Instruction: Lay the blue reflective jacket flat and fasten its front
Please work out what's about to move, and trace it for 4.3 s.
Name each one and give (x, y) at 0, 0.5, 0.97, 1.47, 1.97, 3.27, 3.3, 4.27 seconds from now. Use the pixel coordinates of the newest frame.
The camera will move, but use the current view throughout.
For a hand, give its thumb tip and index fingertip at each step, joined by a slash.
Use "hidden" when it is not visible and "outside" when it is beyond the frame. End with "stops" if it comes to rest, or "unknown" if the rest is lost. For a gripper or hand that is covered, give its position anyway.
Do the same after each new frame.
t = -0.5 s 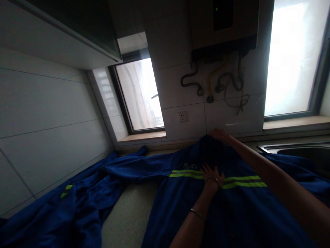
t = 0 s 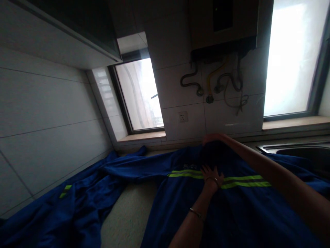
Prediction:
left hand: (223, 174)/(215, 166) (221, 174)/(212, 162) (207, 165)/(199, 159) unknown
right hand: (205, 144)/(205, 144) (206, 131)/(201, 132) (210, 145)/(211, 138) (215, 151)/(212, 150) (211, 147)/(209, 143) (207, 152)/(205, 148) (206, 152)/(204, 147) unknown

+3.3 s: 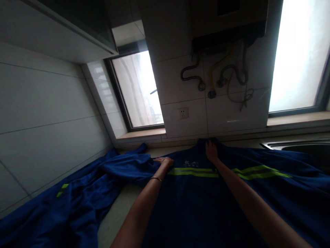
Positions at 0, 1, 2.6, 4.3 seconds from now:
left hand: (175, 158)/(171, 155) (183, 162)/(184, 158) (184, 160)/(179, 155) (181, 159)/(180, 152)

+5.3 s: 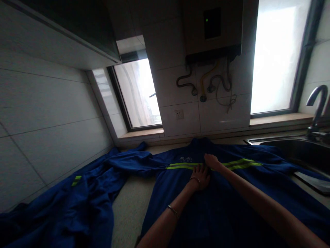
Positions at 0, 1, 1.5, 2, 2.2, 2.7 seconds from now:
left hand: (211, 175)/(209, 167) (230, 190)/(227, 190) unknown

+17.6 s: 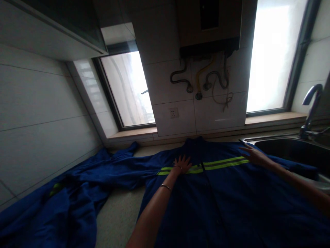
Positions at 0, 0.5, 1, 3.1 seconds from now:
blue jacket with reflective stripes: (209, 192) (209, 200) (205, 195) (205, 192)
left hand: (193, 164)/(190, 157) (179, 173)/(178, 163) (178, 172)/(178, 164) (135, 172)/(133, 166)

